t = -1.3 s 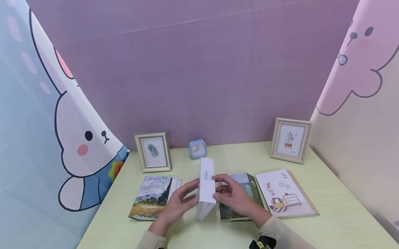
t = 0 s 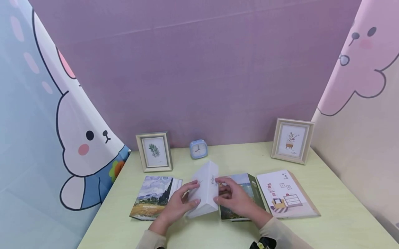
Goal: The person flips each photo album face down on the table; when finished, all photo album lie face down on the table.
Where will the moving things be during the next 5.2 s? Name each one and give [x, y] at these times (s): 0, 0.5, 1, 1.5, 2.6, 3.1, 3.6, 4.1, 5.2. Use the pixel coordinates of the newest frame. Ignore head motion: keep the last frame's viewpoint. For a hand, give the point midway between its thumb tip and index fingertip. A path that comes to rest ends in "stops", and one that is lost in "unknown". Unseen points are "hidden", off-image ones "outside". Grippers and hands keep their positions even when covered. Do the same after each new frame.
left hand: [197, 194] [198, 195] [198, 195] [198, 197] [200, 201] [200, 201] [195, 197] [165, 184] [138, 186]
right hand: [214, 189] [213, 190] [211, 191] [211, 192] [213, 192] [213, 191] [214, 189] [202, 184] [173, 199]

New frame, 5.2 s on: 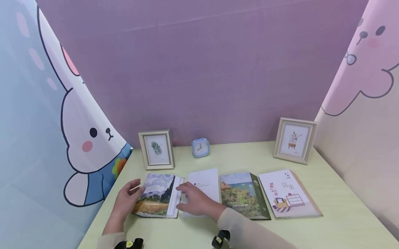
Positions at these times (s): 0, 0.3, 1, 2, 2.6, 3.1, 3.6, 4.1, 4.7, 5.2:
photo album with wheat field painting cover: [158, 196] [158, 196] [158, 196] [159, 192] [158, 189] [161, 188] [164, 188] stops
left hand: [140, 183] [141, 185] [143, 187] [142, 181] [143, 176] [150, 176] [154, 177] [158, 179] [160, 181] [160, 182]
right hand: [175, 197] [171, 199] [167, 203] [167, 202] [164, 198] [163, 193] [164, 190] [167, 185] [168, 182] [170, 180]

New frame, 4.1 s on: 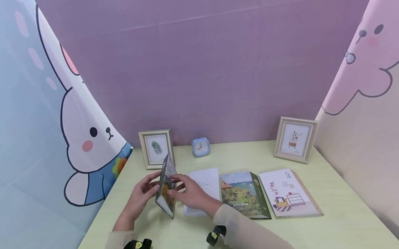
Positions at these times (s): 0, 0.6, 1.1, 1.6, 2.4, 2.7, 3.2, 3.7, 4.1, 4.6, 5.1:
left hand: [158, 178] [161, 180] [160, 182] [160, 184] [158, 186] [159, 188] [159, 189] [159, 192] stops
right hand: [167, 184] [169, 181] [170, 180] [173, 178] [173, 184] [174, 187] [176, 191] [176, 194] [175, 194] stops

